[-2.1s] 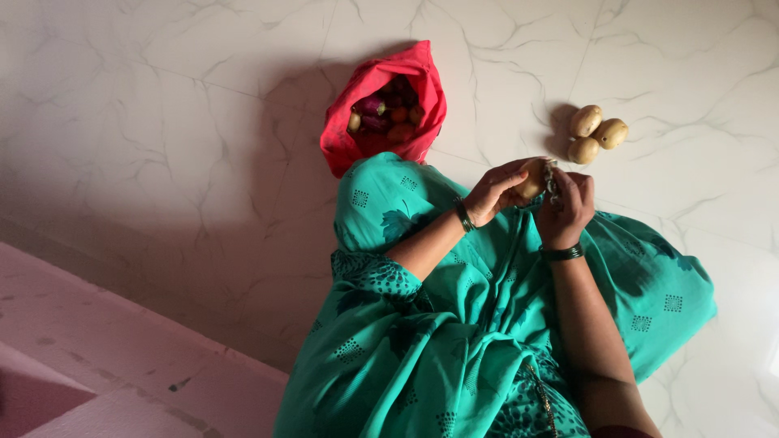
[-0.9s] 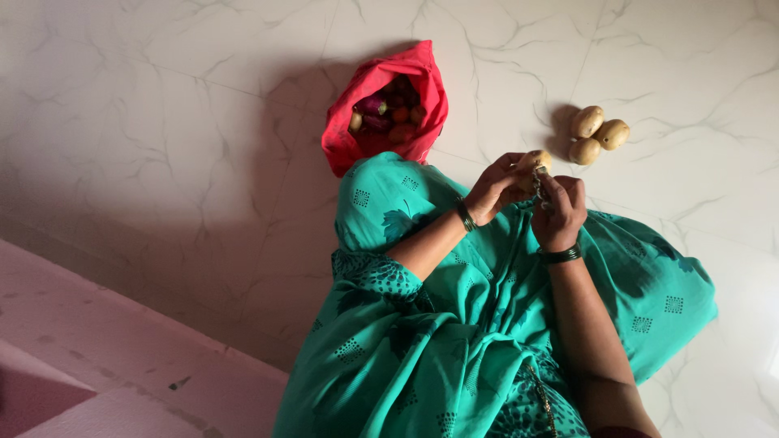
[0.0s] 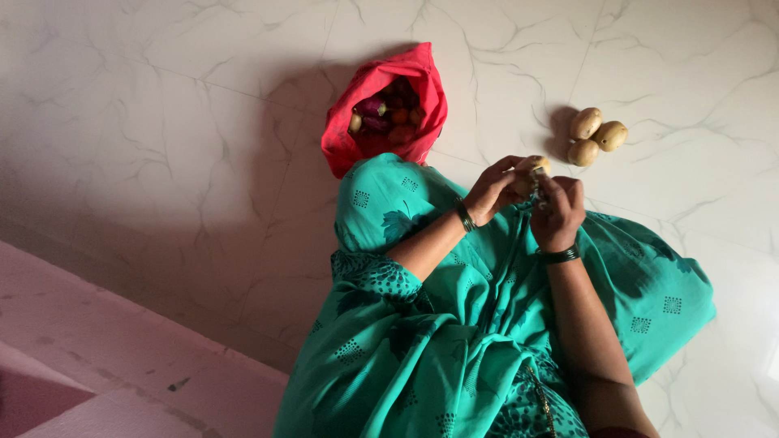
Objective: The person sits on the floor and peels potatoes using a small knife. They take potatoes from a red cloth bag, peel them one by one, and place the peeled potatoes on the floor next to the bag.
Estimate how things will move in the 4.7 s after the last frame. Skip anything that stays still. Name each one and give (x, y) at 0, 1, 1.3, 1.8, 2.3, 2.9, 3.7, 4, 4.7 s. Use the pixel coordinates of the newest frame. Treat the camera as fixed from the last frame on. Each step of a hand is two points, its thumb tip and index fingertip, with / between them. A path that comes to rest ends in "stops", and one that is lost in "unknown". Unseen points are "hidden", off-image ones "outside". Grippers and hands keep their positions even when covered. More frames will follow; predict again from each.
folded dark checked cloth: (538, 184) (559, 183) (532, 187) (549, 184) (550, 181) (520, 184) (525, 183) (544, 183) (537, 183)
left hand: (517, 171)/(529, 165) (524, 178)/(531, 170) (521, 171)/(525, 162) (522, 175)/(526, 158) (527, 182)/(533, 161) (514, 166)/(519, 152) (517, 169)/(523, 151) (525, 179)/(536, 158) (521, 177)/(525, 156)
right hand: (548, 195)/(543, 174) (556, 181)/(558, 169) (540, 196)/(537, 174) (545, 184)/(550, 171) (557, 183)/(556, 167) (529, 196)/(525, 176) (535, 193)/(530, 172) (550, 188)/(549, 169) (543, 194)/(540, 170)

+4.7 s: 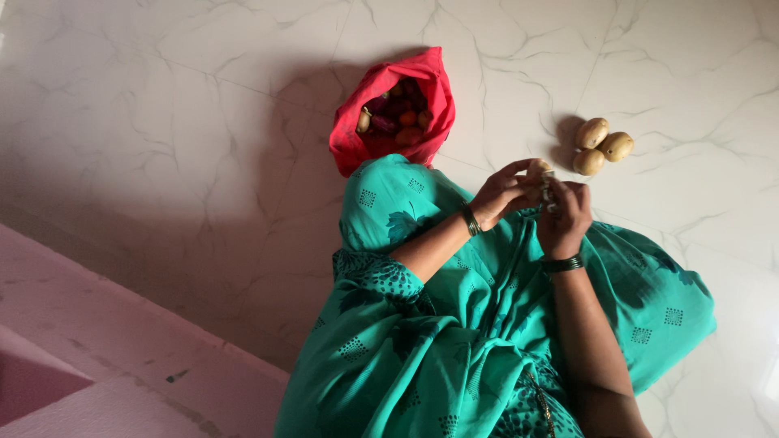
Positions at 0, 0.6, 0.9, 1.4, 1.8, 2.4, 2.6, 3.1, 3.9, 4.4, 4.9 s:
round yellow-brown potato: (537, 178) (545, 190) (548, 191) (545, 191) (540, 195) (544, 202) (538, 190) (541, 203) (538, 201) (537, 181) (536, 196)
folded dark checked cloth: (548, 190) (570, 190) (573, 189) (547, 197) (562, 197) (574, 195) (553, 196) (569, 196) (567, 197) (533, 204) (554, 199)
left hand: (532, 184)/(537, 163) (538, 190)/(549, 170) (537, 193)/(549, 166) (531, 192)/(544, 173) (533, 197)/(543, 170) (533, 195)/(548, 179) (530, 190)/(541, 168) (535, 199)/(549, 179) (531, 191)/(548, 181) (526, 181)/(539, 164) (528, 191)/(543, 175)
right hand: (553, 202)/(552, 178) (567, 195)/(567, 176) (572, 192)/(573, 180) (556, 209)/(551, 188) (560, 206)/(565, 186) (569, 199)/(570, 184) (554, 203)/(558, 188) (569, 202)/(571, 185) (568, 205)/(568, 184) (539, 218)/(533, 197) (560, 211)/(561, 188)

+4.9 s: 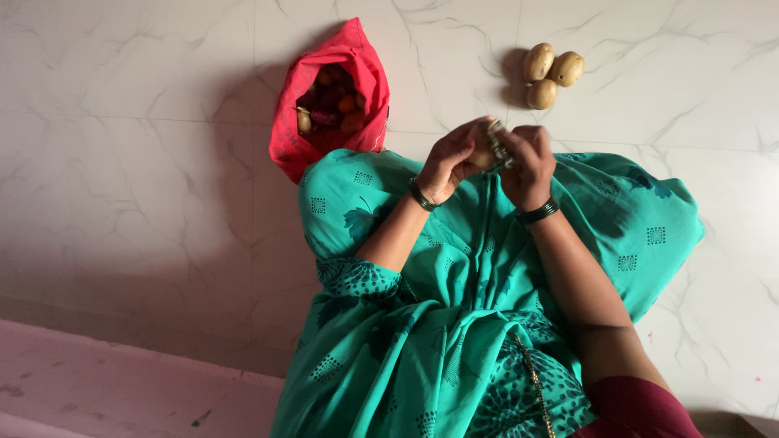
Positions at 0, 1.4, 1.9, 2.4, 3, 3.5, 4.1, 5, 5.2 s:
folded dark checked cloth: (498, 145) (506, 144) (476, 152) (499, 143) (510, 138) (496, 144) (509, 140) (525, 122) (507, 134)
left hand: (471, 144)/(485, 120) (474, 148)/(492, 131) (461, 133)/(475, 110) (475, 142)/(486, 117) (474, 146)/(489, 122) (477, 147)/(486, 118) (493, 158)/(483, 128) stops
right hand: (508, 154)/(499, 132) (508, 149)/(502, 131) (488, 165)/(472, 151) (508, 157)/(498, 133) (516, 146)/(508, 125) (508, 153)/(496, 134) (499, 151)/(491, 130) (532, 131)/(522, 123) (501, 138)/(499, 120)

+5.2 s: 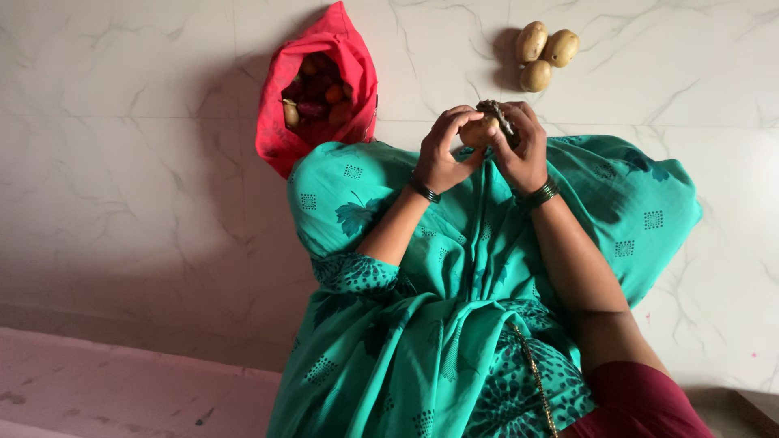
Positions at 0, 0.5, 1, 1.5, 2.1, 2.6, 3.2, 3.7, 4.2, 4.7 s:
round yellow-brown potato: (478, 131) (471, 133) (478, 93) (498, 63) (501, 60) (500, 66) (506, 68) stops
folded dark checked cloth: (498, 120) (490, 125) (600, 95) (649, 91) (641, 86) (627, 86) (627, 83) (626, 84) (624, 83) (614, 75)
left hand: (481, 146)/(478, 112) (481, 145)/(471, 106) (494, 102)/(473, 78) (516, 71)/(495, 47) (521, 77)/(494, 42) (516, 79)/(497, 40) (513, 83)/(505, 45) (517, 85)/(503, 47) stops
right hand: (492, 125)/(490, 106) (490, 132)/(490, 110) (598, 92)/(614, 87) (652, 81)/(653, 90) (644, 76)/(645, 84) (629, 76)/(631, 81) (628, 75)/(630, 78) (627, 76)/(630, 79) (646, 71)/(631, 78) (638, 78)/(640, 42)

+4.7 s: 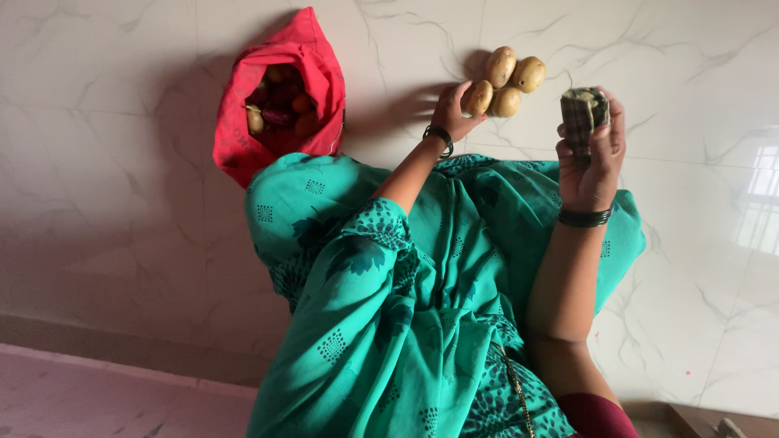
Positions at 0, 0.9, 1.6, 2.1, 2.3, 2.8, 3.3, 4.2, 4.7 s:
oblong yellow-brown potato: (254, 120) (245, 129) hidden hidden hidden (270, 119) (422, 150) (441, 152) (454, 165)
folded dark checked cloth: (583, 118) (553, 112) (537, 122) (529, 126) (526, 128) (523, 125) (483, 139) (434, 173) (453, 160)
left hand: (483, 117)/(469, 80) (249, 118)/(245, 111) (257, 132)/(244, 103) (297, 135)/(304, 131) (309, 131)/(303, 134) (285, 131)/(292, 87) (410, 124)/(433, 116) (421, 133)/(437, 125) (434, 145)/(450, 132)
right hand: (606, 123)/(605, 91) (555, 114)/(563, 105) (538, 120)/(543, 110) (530, 126)/(534, 113) (527, 127)/(531, 116) (524, 127)/(526, 115) (480, 144)/(481, 131) (439, 184)/(428, 172) (459, 165)/(452, 153)

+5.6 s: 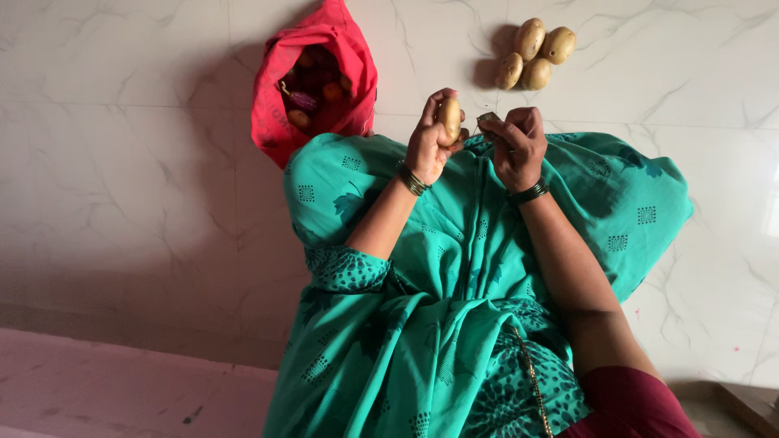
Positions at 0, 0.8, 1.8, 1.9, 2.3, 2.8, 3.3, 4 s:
oblong yellow-brown potato: (449, 122) (468, 134) (454, 116) (450, 117) (469, 133) (469, 123) (466, 123) (461, 132)
folded dark checked cloth: (489, 124) (484, 119) (454, 136) (450, 144) (494, 121) (470, 132) (465, 136) (473, 130)
left hand: (445, 135)/(453, 93) (462, 116)/(480, 108) (436, 102)/(458, 95) (433, 101)/(453, 94) (461, 113)/(479, 111) (455, 112)/(474, 106) (446, 110)/(469, 101) (445, 113)/(473, 114)
right hand: (497, 131)/(484, 122) (496, 125)/(486, 104) (468, 151)/(453, 131) (464, 155)/(447, 137) (503, 127)/(490, 104) (481, 141)/(470, 123) (475, 153)/(462, 133) (486, 141)/(474, 117)

